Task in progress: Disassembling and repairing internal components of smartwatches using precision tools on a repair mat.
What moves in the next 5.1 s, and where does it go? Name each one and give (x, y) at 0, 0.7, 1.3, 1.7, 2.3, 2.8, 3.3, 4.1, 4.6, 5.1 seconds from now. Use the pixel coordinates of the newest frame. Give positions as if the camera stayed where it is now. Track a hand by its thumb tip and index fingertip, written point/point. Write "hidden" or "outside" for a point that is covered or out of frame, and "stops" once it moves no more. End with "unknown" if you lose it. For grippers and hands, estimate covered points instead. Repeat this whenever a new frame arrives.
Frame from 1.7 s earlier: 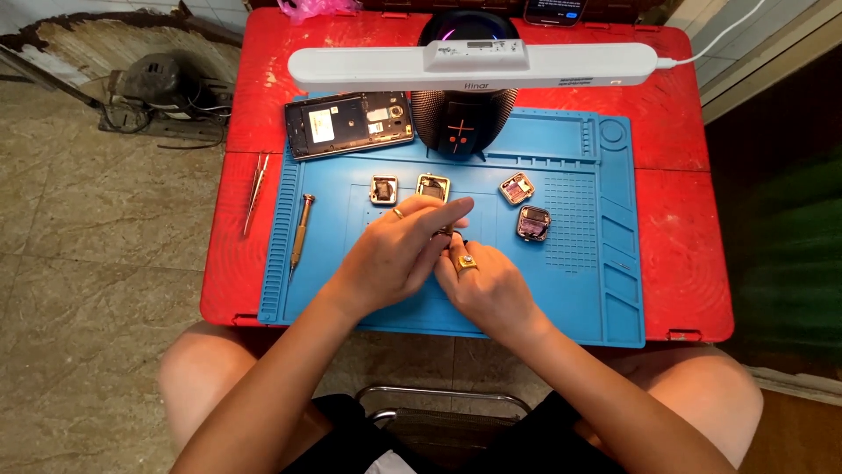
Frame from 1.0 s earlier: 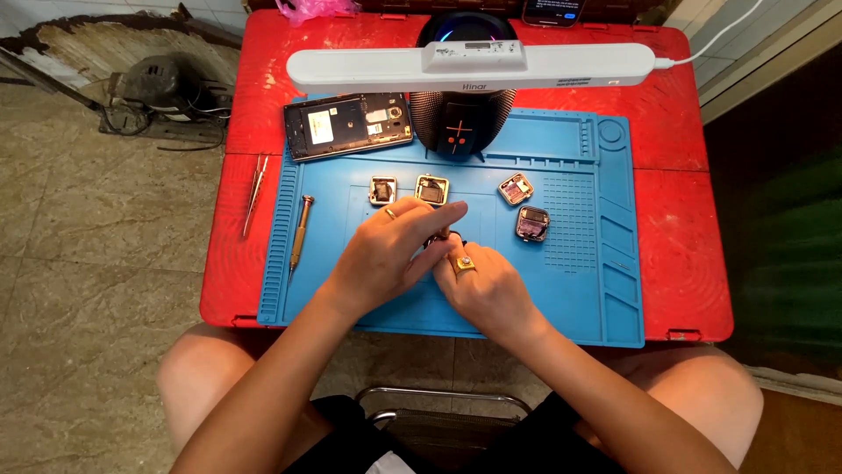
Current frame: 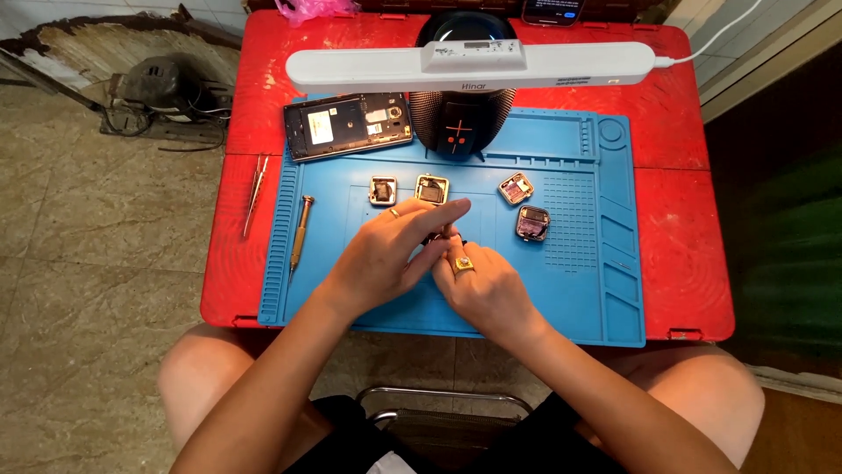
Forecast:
gold precision screwdriver: hidden (443, 225) (441, 216) (426, 216) (390, 209) (347, 192) (362, 203) (395, 198) (429, 207) (426, 205)
left hand: (445, 238)/(463, 202) (447, 243)/(458, 202) (442, 240)/(451, 192) (434, 233)/(429, 183) (407, 227)/(375, 163) (361, 211)/(357, 184) (370, 220)/(364, 211) (401, 215)/(387, 161) (432, 226)/(426, 177) (430, 216)/(420, 173)
right hand: (450, 248)/(454, 270) (446, 247)/(451, 269) (446, 250)/(454, 273) (446, 252)/(455, 277) (451, 250)/(463, 266) (445, 252)/(449, 237) (472, 246)/(440, 239) (457, 261)/(458, 233) stops

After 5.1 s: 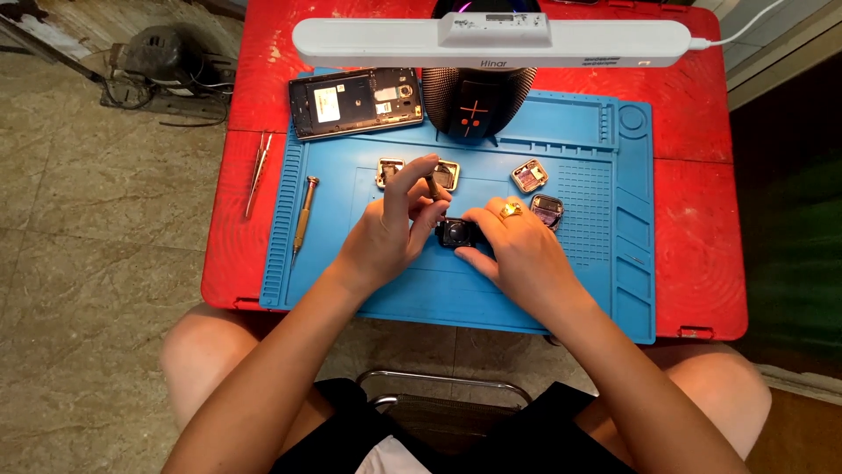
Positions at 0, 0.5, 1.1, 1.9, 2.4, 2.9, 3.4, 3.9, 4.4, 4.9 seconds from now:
left hand: (439, 203)/(431, 158) (443, 206)/(440, 160) (451, 210)/(463, 177) (442, 206)/(457, 195) (450, 206)/(460, 195) stops
right hand: (464, 250)/(470, 221) (465, 251)/(470, 220) (451, 238)/(457, 223) (449, 237)/(455, 223) (449, 235)/(456, 223) (443, 231)/(453, 218) (445, 232)/(455, 220) (446, 231)/(458, 222) stops

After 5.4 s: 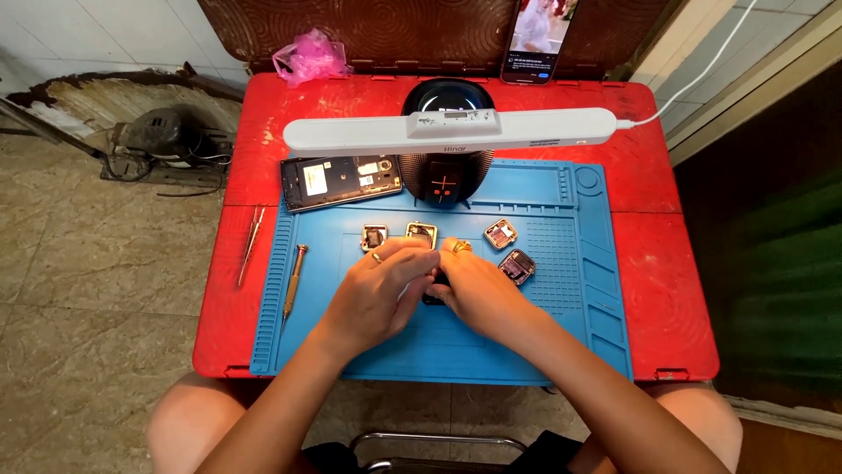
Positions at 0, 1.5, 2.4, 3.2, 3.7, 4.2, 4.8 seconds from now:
gold precision screwdriver: hidden hidden (421, 267) (365, 244) (333, 227) (325, 220) (323, 231)
left hand: (428, 273)/(437, 262) (427, 275)/(438, 260) (424, 275)/(428, 246) (376, 259)/(354, 209) (345, 244)/(336, 224) (335, 234)/(326, 212) (332, 240)/(327, 216)
right hand: (428, 292)/(441, 279) (429, 291)/(436, 278) (430, 294)/(435, 279) (433, 317)/(430, 275) (399, 409)/(378, 371) (563, 473)/(560, 453) (441, 306)/(439, 278)

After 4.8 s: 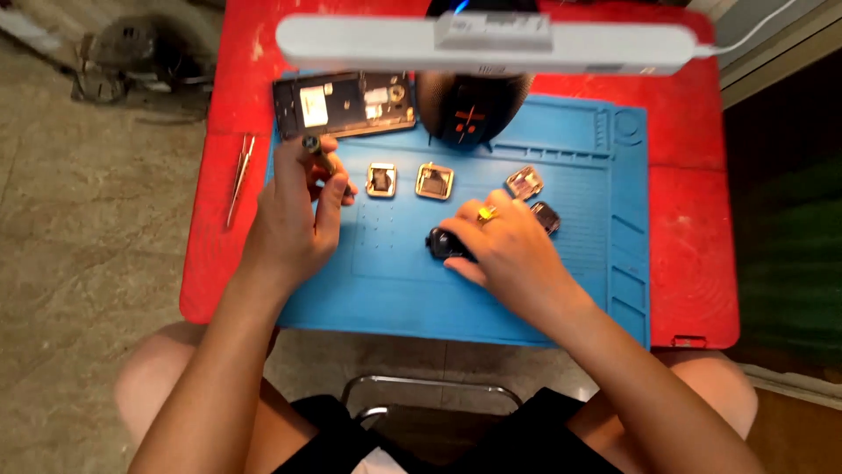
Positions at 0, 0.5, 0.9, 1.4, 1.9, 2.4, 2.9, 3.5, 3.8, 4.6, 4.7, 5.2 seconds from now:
gold precision screwdriver: (325, 166) (343, 170) (358, 168) (383, 184) (379, 185) (378, 185) (378, 184) (379, 185) (378, 185) (430, 225) (426, 224) (418, 219)
black smartwatch case: (450, 244) (482, 183) stops
dark purple smartwatch module with flex cables: (543, 219) (543, 219) (543, 219) (543, 219) (540, 220) (536, 234) (501, 249) (500, 250) (493, 252) (468, 252) (464, 252) (458, 241)
left hand: (335, 177)/(330, 148) (352, 186)/(348, 155) (374, 188)/(367, 156) (401, 202)/(397, 173) (397, 203)/(393, 174) (396, 204)/(391, 175) (395, 203)/(390, 176) (390, 205)/(387, 179) (388, 206)/(385, 181) (458, 238)/(454, 225) (455, 236)/(452, 225) (447, 227)/(446, 215)
right hand: (453, 258)/(453, 227) (481, 196)/(486, 174) (544, 174)/(541, 167) (508, 255)/(550, 174) (529, 235)/(550, 205) (564, 241)/(540, 224) (496, 268)/(519, 240) (500, 260)/(480, 222) (482, 244)/(486, 234) (469, 229)/(471, 232) (472, 230)/(473, 232) (489, 200)/(484, 203)

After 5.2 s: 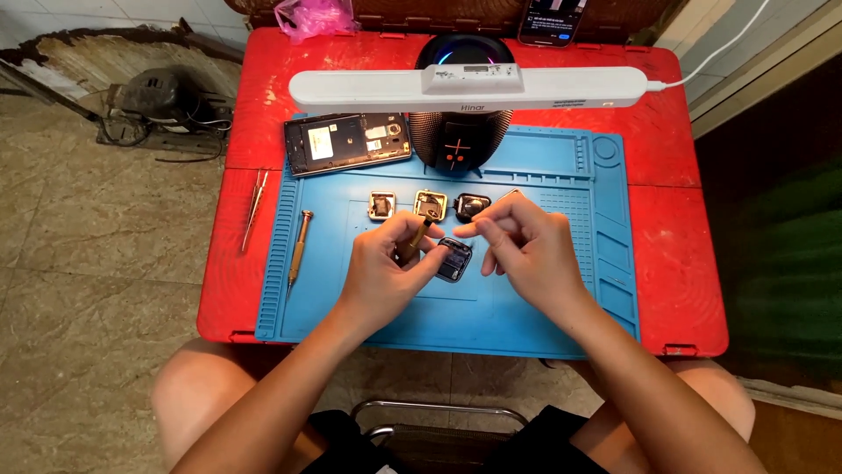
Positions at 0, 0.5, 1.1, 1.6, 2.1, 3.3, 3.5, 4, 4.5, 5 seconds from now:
gold precision screwdriver: (414, 241) (416, 244) (427, 251) (422, 246) (423, 247) (422, 250) (425, 252) (366, 203) (333, 211) (337, 193)
dark purple smartwatch module with flex cables: (451, 259) (449, 262) (453, 271) (449, 270) (447, 270) (441, 274) (443, 277) (442, 272) stops
left hand: (442, 248)/(440, 237) (440, 251)/(443, 237) (447, 253)/(446, 250) (440, 246)/(442, 248) (439, 248)/(442, 248) (435, 255)/(436, 258) (435, 257)/(435, 260) (362, 208)/(377, 214) (331, 192)/(349, 198) (346, 198)/(331, 162)
right hand: (478, 222)/(474, 224) (459, 251)/(453, 240) (463, 247)/(462, 252) (465, 238)/(453, 251) (463, 253)/(453, 253) (447, 275)/(447, 255) (445, 275)/(444, 257) (452, 261)/(444, 254) (447, 279)/(451, 278) (442, 285)/(429, 262)

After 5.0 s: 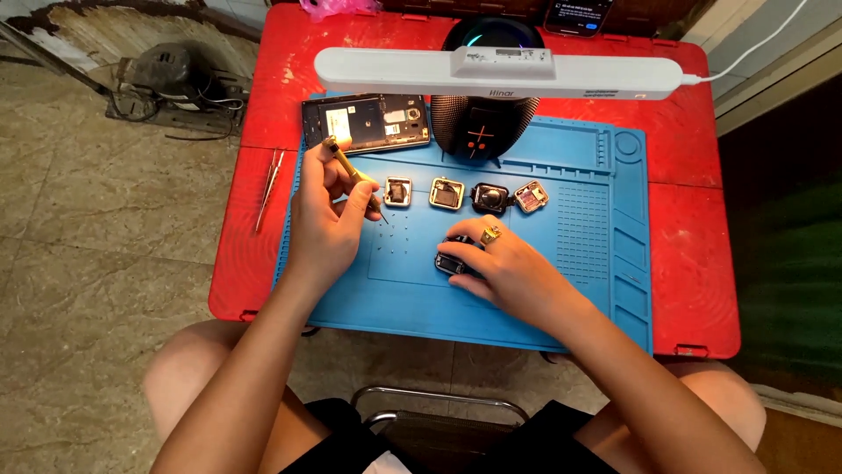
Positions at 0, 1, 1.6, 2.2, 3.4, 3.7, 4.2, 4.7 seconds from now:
gold precision screwdriver: (355, 176) (405, 244) (437, 268) (327, 171) (365, 179) (408, 201) (420, 203) (419, 203)
left hand: (364, 183)/(350, 145) (423, 241)/(424, 239) (443, 267)/(439, 269) (346, 165)/(363, 178) (379, 186)/(368, 145) (418, 210)/(381, 143) (429, 215)/(399, 150) (429, 217)/(401, 152)
right hand: (455, 275)/(444, 251) (455, 280)/(443, 226) (470, 286)/(472, 277) (466, 268)/(459, 252) (452, 258)/(451, 250) (455, 247)/(457, 233) (458, 243)/(460, 241) (459, 243)/(464, 245)

